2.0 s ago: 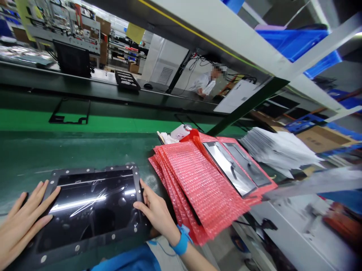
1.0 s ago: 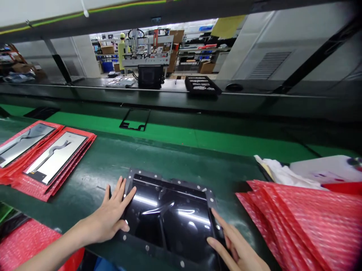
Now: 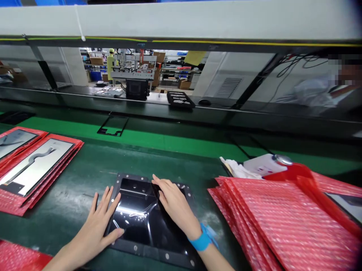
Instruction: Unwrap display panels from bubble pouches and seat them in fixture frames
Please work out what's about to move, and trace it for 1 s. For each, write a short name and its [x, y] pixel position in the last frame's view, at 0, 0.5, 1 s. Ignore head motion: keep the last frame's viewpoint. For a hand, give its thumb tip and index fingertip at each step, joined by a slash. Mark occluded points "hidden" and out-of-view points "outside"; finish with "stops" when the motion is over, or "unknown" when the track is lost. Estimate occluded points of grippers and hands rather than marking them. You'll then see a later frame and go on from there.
left hand: [120, 224]/[120, 195] [118, 214]/[119, 192] [120, 213]/[119, 193]
right hand: [164, 191]/[153, 176] [163, 186]/[155, 173] [167, 184]/[166, 170]

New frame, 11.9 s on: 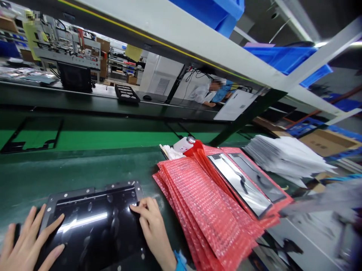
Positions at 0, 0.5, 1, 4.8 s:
black glossy display panel: [90, 230] [95, 230] [90, 232] [24, 135]
red bubble pouch: [206, 203] [206, 203] [206, 203] [217, 202]
right hand: [144, 211]/[131, 204] [144, 248]/[147, 198] [144, 224]/[145, 205] [207, 217]/[205, 208]

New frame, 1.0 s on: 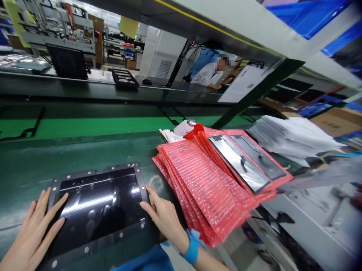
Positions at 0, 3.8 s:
black glossy display panel: [95, 209] [19, 122]
red bubble pouch: [201, 179] [214, 179]
left hand: [58, 219]/[65, 195] [76, 236]/[79, 228]
right hand: [144, 200]/[145, 185] [204, 193]/[203, 185]

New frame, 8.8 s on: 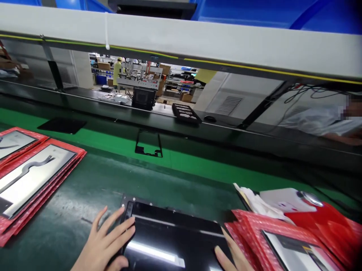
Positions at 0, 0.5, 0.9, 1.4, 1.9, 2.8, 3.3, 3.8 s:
black display panel with white sticker: [174, 245] [164, 239] [164, 239] [161, 254] stops
left hand: [125, 251]/[136, 229] [123, 240]/[133, 222] [123, 242]/[132, 221] [118, 237]/[126, 215] [117, 240]/[126, 218] stops

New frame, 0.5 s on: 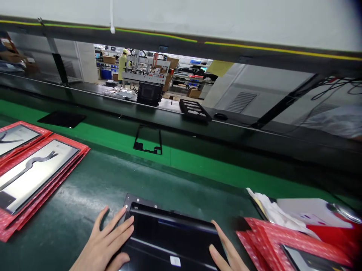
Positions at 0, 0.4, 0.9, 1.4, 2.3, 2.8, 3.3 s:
black display panel with white sticker: [170, 248] [170, 248] [166, 263] [165, 266] stops
left hand: [125, 245]/[136, 227] [126, 246]/[135, 225] [120, 240]/[129, 218] [119, 243]/[129, 221] stops

